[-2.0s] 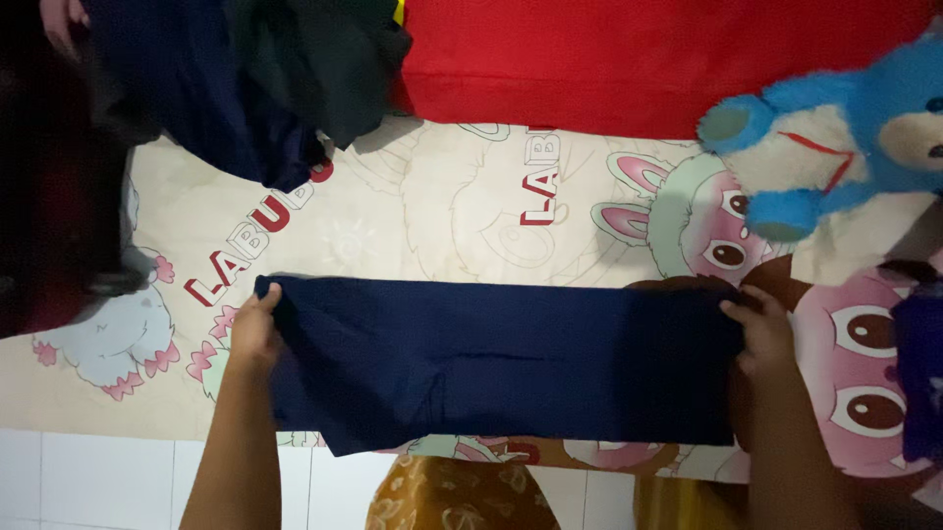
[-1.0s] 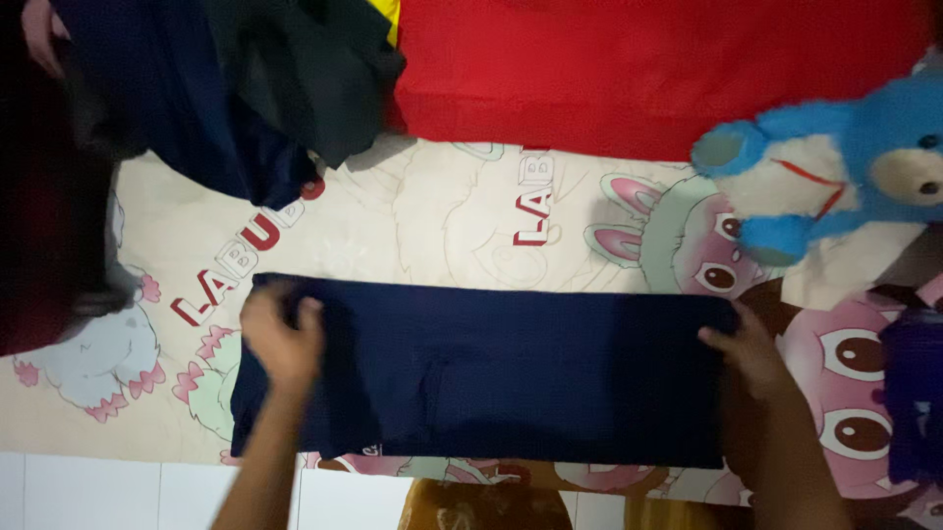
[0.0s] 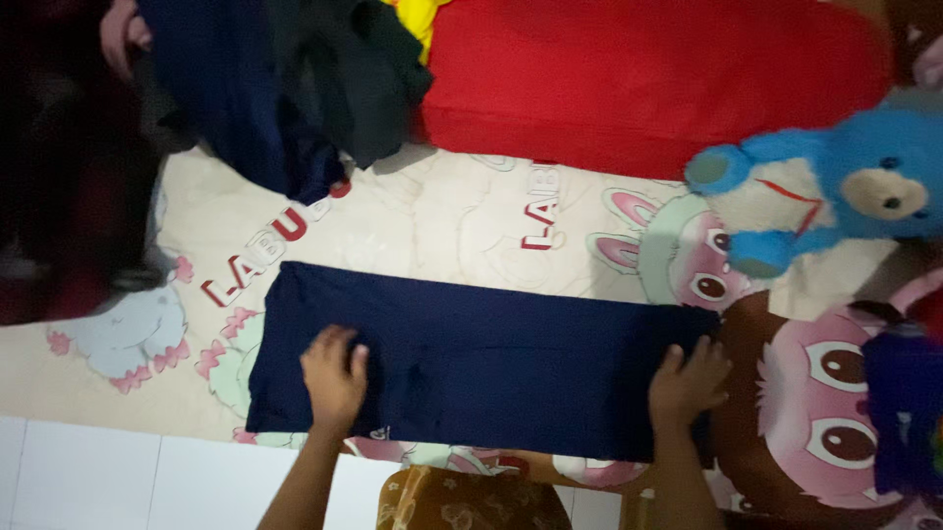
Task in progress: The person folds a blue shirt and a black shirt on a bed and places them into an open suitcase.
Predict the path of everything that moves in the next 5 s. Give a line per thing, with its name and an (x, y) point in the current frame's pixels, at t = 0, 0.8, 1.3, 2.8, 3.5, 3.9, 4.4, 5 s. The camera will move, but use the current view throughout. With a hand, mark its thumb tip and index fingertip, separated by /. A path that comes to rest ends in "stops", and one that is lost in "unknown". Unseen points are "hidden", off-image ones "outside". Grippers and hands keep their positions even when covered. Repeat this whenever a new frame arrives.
navy blue T-shirt with white lettering: (486, 371) (478, 372) (465, 366) (470, 373) (490, 378) (472, 361) (476, 369) (392, 372)
left hand: (363, 348)/(352, 331) (254, 317)/(233, 308) (333, 421)/(328, 439) (262, 313)/(285, 296) (455, 387)/(447, 341) (482, 398)/(458, 337) (535, 395)/(503, 339) (418, 401)/(422, 357)
right hand: (663, 343)/(692, 329) (417, 362)/(419, 333) (380, 404)/(407, 377) (426, 357)/(430, 369) (536, 368)/(550, 353) (674, 369)/(720, 376) (687, 372)/(690, 359) (442, 433)/(433, 389)

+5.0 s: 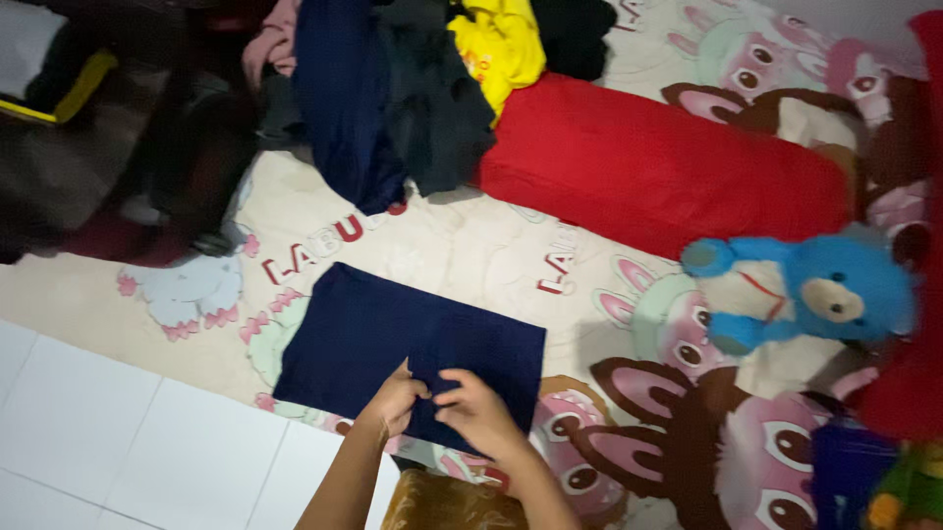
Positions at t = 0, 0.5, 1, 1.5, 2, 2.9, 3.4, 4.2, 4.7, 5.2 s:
navy blue T-shirt with white lettering: (413, 361) (388, 359) (384, 356) (385, 354) (382, 350) (392, 358) (390, 357) (358, 340) (359, 351) (322, 331)
left hand: (427, 392)/(437, 358) (300, 341)/(317, 301) (310, 316)/(333, 273) (275, 369)/(268, 370) (272, 382)/(259, 383) (387, 377)/(397, 323) (364, 404)/(389, 316) (330, 340)/(346, 345) (312, 372)/(306, 339) (306, 368)/(336, 363)
right hand: (444, 417)/(444, 380) (484, 409)/(485, 389) (480, 331)/(489, 311) (449, 400)/(470, 388) (451, 450)/(454, 438) (455, 398)/(467, 372) (450, 396)/(461, 351) (345, 372)/(375, 334) (390, 362)/(411, 347) (314, 399)/(321, 353)

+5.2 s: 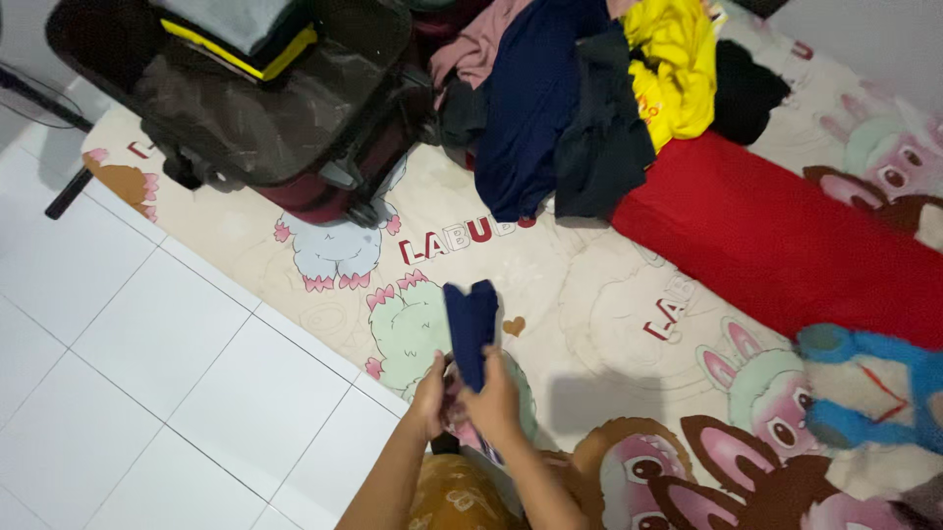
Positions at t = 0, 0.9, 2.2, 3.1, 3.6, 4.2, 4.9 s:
navy blue T-shirt with white lettering: (471, 331) (572, 525) (44, 221) (163, 82) outside (288, 34) outside
left hand: (441, 358)/(463, 361) (496, 528)/(526, 479) outside (78, 41)/(117, 28) outside outside outside
right hand: (467, 393)/(480, 353) (608, 506)/(572, 477) (138, 143)/(119, 145) (195, 94)/(222, 78) (274, 12)/outside (320, 51)/(332, 52) (308, 66)/(343, 71)

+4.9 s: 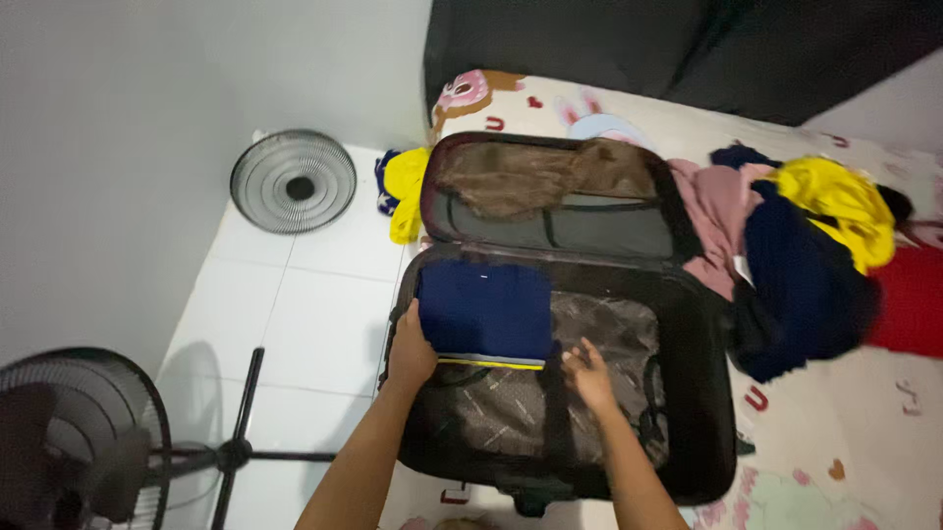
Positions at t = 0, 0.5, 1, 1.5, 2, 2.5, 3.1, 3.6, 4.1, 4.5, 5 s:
black T-shirt with PlayStation logo: (846, 302) (846, 302) (846, 302) (846, 302) (846, 302) (846, 302) (842, 296) outside outside outside outside
left hand: (423, 343)/(412, 301) (434, 465)/(449, 423) outside outside outside (882, 496)/(890, 457) (936, 411)/(928, 379) (921, 420)/(887, 413) outside outside outside
right hand: (567, 358)/(582, 341) (599, 527)/(616, 497) outside outside outside outside (849, 350)/(846, 330) outside/(925, 378) outside outside outside

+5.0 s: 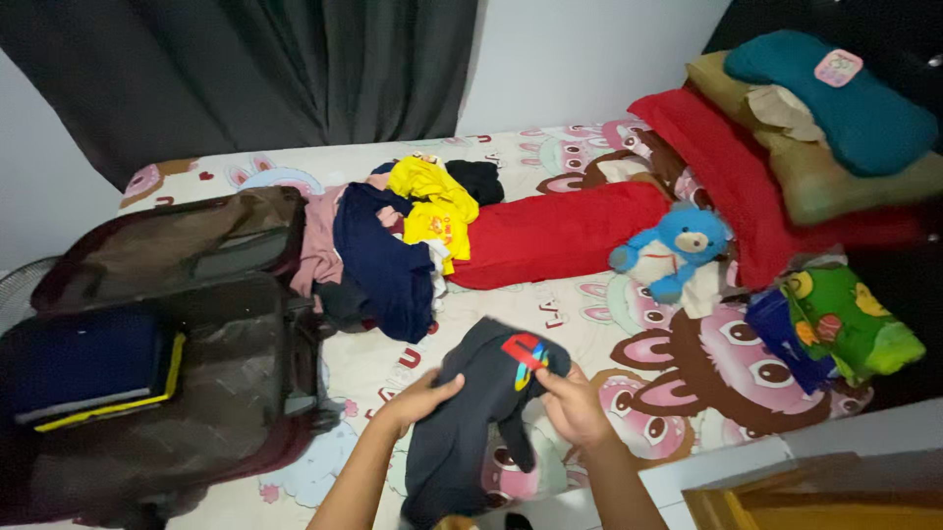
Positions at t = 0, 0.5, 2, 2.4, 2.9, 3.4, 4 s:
black T-shirt with PlayStation logo: (471, 412) (517, 372) (532, 323) (522, 329) (524, 318) (530, 298) (610, 315)
left hand: (461, 381)/(444, 365) (466, 316)/(464, 306) (419, 285)/(410, 256) (400, 248)/(395, 241) (348, 196)/(342, 190) (330, 207)/(326, 202) (454, 312)/(444, 307)
right hand: (535, 373)/(525, 354) (556, 389)/(549, 366) (636, 257)/(634, 264) (634, 279)/(635, 270) (701, 227)/(698, 216) (731, 227)/(732, 211) (812, 224)/(817, 202)

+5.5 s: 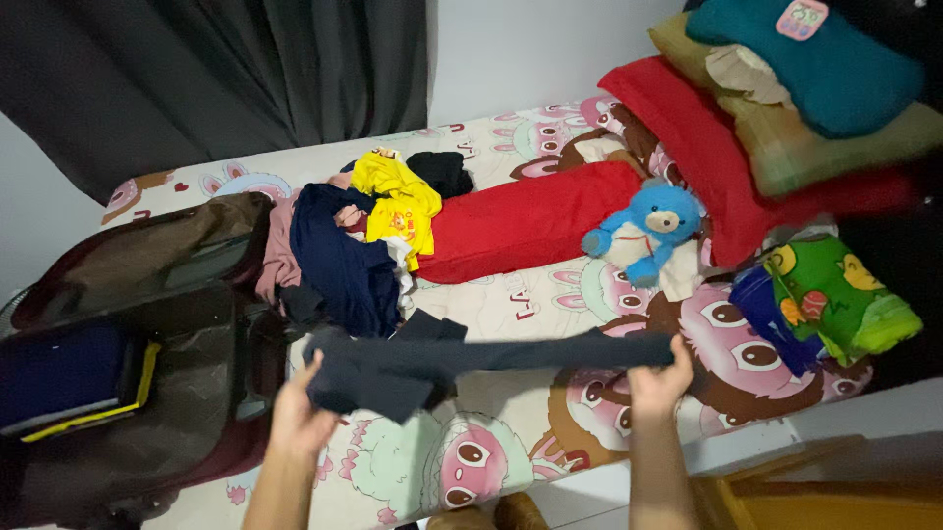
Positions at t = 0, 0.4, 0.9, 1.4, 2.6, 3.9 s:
black T-shirt with PlayStation logo: (464, 361) (480, 349) (489, 477) (490, 431) (534, 397) (526, 402)
left hand: (315, 353)/(332, 343) (216, 357)/(227, 346) outside (336, 506)/(331, 475) (402, 503)/(406, 490) (424, 469)/(409, 466)
right hand: (677, 334)/(670, 330) (729, 310)/(719, 297) (660, 505)/(651, 497) (686, 380)/(677, 369) (703, 430)/(692, 413) (649, 385)/(652, 385)

